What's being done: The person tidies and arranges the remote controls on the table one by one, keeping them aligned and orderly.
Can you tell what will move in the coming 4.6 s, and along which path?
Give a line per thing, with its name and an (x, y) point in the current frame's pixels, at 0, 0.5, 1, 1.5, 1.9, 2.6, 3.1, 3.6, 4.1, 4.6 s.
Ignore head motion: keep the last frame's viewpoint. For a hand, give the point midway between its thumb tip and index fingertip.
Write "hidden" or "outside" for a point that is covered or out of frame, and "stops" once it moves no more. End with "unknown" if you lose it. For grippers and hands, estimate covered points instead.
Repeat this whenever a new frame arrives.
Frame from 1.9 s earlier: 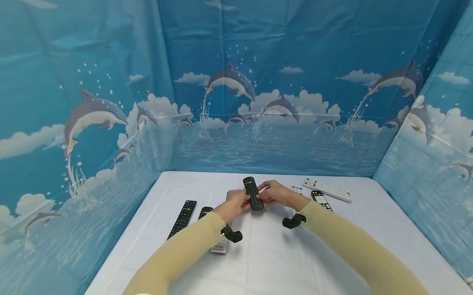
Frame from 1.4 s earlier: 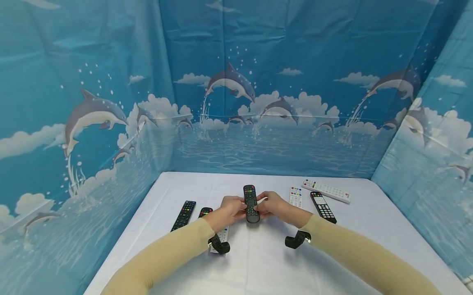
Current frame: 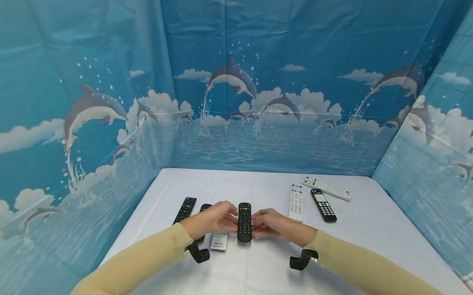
left hand: (244, 212) (242, 211) (240, 211) (241, 203) (255, 199) (282, 197) (288, 204) (294, 209) (297, 212) (293, 212)
right hand: (259, 221) (258, 224) (258, 224) (262, 219) (271, 209) (305, 198) (315, 202) (312, 208) (309, 210) (304, 210)

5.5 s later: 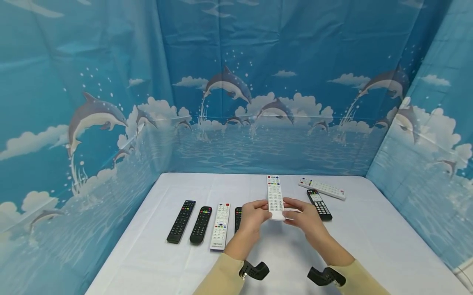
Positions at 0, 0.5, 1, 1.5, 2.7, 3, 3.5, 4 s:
short white remote with colored buttons: (275, 197) (266, 207) (261, 217) (259, 223) (258, 226) (257, 225) (258, 213) (258, 213)
left hand: (278, 208) (269, 219) (265, 229) (264, 231) (261, 228) (261, 227) (267, 218) (291, 207)
right hand: (290, 206) (282, 215) (277, 225) (276, 229) (277, 232) (277, 232) (283, 224) (306, 205)

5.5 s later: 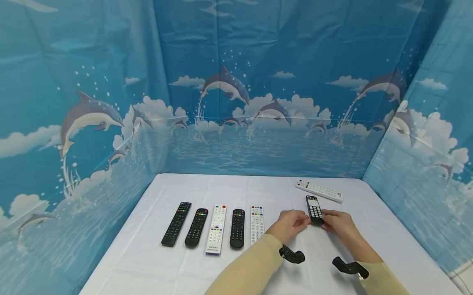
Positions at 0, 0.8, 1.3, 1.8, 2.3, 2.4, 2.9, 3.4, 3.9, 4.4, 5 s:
black remote with white buttons: (314, 210) (312, 211) (309, 209) (299, 207) (286, 213) (284, 214) (277, 220) (276, 224) stops
left hand: (314, 214) (318, 217) (314, 216) (303, 214) (291, 220) (288, 222) (282, 228) (281, 229) stops
right hand: (330, 214) (328, 216) (324, 214) (314, 214) (301, 219) (299, 220) (292, 226) (290, 227) stops

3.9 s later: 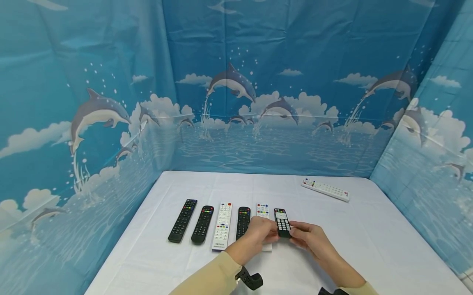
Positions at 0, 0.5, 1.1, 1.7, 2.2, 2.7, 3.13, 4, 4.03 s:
black remote with white buttons: (282, 223) (283, 226) (282, 225) (285, 232) stops
left hand: (284, 227) (282, 226) (285, 226) (292, 217) (299, 194) (303, 189) (303, 192) (300, 195) (300, 195)
right hand: (297, 227) (299, 228) (298, 229) (302, 223) (313, 204) (327, 183) (334, 181) (339, 190) (338, 190)

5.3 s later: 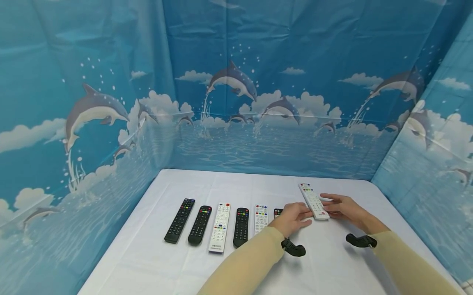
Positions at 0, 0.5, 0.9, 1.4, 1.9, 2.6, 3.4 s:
long white remote with red logo: (313, 201) (310, 203) (307, 197) (301, 199) (301, 210) (302, 226) (303, 232)
left hand: (316, 207) (318, 207) (314, 203) (307, 207) (306, 217) (307, 231) (307, 236)
right hand: (329, 201) (326, 203) (323, 199) (317, 203) (314, 213) (318, 228) (320, 238)

